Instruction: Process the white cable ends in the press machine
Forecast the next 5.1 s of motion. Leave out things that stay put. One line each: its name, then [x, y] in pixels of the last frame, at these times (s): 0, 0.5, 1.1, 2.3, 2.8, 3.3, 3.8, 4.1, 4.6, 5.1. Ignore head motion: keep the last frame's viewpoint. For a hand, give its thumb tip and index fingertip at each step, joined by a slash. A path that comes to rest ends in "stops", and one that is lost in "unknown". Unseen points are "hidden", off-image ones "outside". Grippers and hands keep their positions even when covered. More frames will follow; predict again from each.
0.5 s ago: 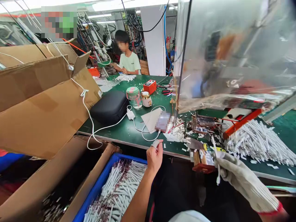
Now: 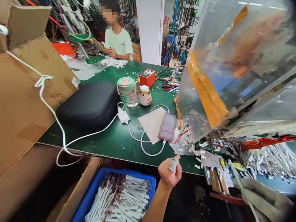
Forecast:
white cable: [249, 192] [246, 193] [241, 173] [228, 166] [235, 171] [228, 168] [229, 166] [221, 186] [211, 194] [219, 191]
white cable: hidden hidden hidden hidden hidden hidden outside outside [228, 166] [233, 171]
left hand: [176, 163]/[180, 156] [176, 162]/[180, 157] [182, 186]/[181, 181] [200, 199]/[197, 197] [224, 171]/[212, 158] [238, 163]/[225, 161] [237, 163]/[230, 168] [229, 175]/[224, 182] [218, 185]/[210, 189] [229, 196]/[220, 195]

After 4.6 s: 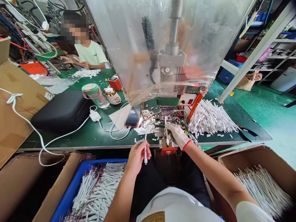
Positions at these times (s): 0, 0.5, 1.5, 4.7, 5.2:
bundle of white cables: hidden hidden hidden [155, 139] [147, 145]
left hand: [148, 141]/[148, 147] [153, 144]/[154, 148] unknown

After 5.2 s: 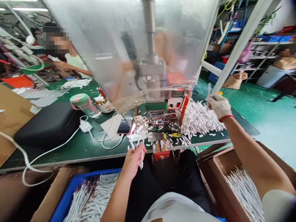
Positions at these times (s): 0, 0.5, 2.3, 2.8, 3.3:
bundle of white cables: [138, 152] [136, 153] hidden [150, 141] [136, 154]
white cable: hidden hidden hidden [196, 131] [163, 135]

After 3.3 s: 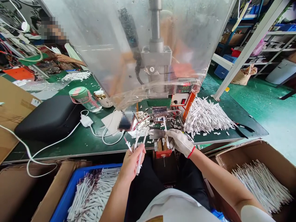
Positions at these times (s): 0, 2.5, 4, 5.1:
yellow-handled scraper: [160, 134] [160, 134] [160, 134] [186, 131]
bundle of white cables: [138, 153] [146, 145] [154, 154] [132, 151]
white cable: hidden [211, 122] [167, 136] hidden
left hand: [145, 144]/[143, 154] [153, 145]/[152, 151] [162, 163]/[162, 169] [143, 142]/[143, 148]
right hand: [165, 133]/[166, 137] [207, 109]/[206, 114] unknown

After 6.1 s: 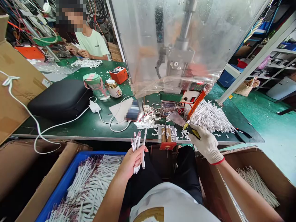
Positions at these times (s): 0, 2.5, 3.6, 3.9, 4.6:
yellow-handled scraper: [186, 126] [176, 129] stops
bundle of white cables: [136, 151] [143, 143] [148, 135] [162, 127] [163, 126]
white cable: hidden [220, 103] [170, 128] stops
left hand: [146, 146]/[146, 153] [148, 133]/[150, 133] [156, 126]/[154, 135] [171, 125]/[164, 131] [173, 124]/[170, 130]
right hand: [191, 134]/[191, 126] [214, 110]/[215, 107] [167, 120]/[167, 128] [171, 125]/[173, 131] unknown

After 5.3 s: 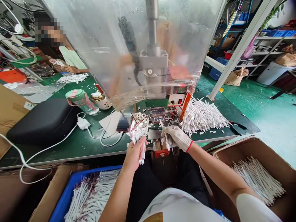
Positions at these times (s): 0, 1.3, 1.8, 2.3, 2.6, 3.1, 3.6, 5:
bundle of white cables: [139, 142] [145, 153] [152, 135] [149, 137] [143, 141] [133, 149] [130, 152] [155, 132]
white cable: [166, 138] [163, 134] [163, 134] [157, 135] [151, 139] hidden hidden hidden
white cable: hidden hidden hidden hidden [209, 95] [163, 134] [161, 133] [160, 136]
left hand: [147, 136]/[146, 145] [149, 158]/[145, 157] [162, 131]/[160, 132] [159, 133]/[157, 140] [154, 136]/[153, 143] [141, 138]/[141, 143] [139, 142]/[140, 149] [164, 130]/[160, 136]
right hand: [163, 128]/[162, 137] [185, 146]/[187, 151] [204, 105]/[206, 104] [208, 105]/[208, 105] [210, 99]/[208, 98] [160, 127]/[163, 133] [159, 127]/[161, 130] unknown

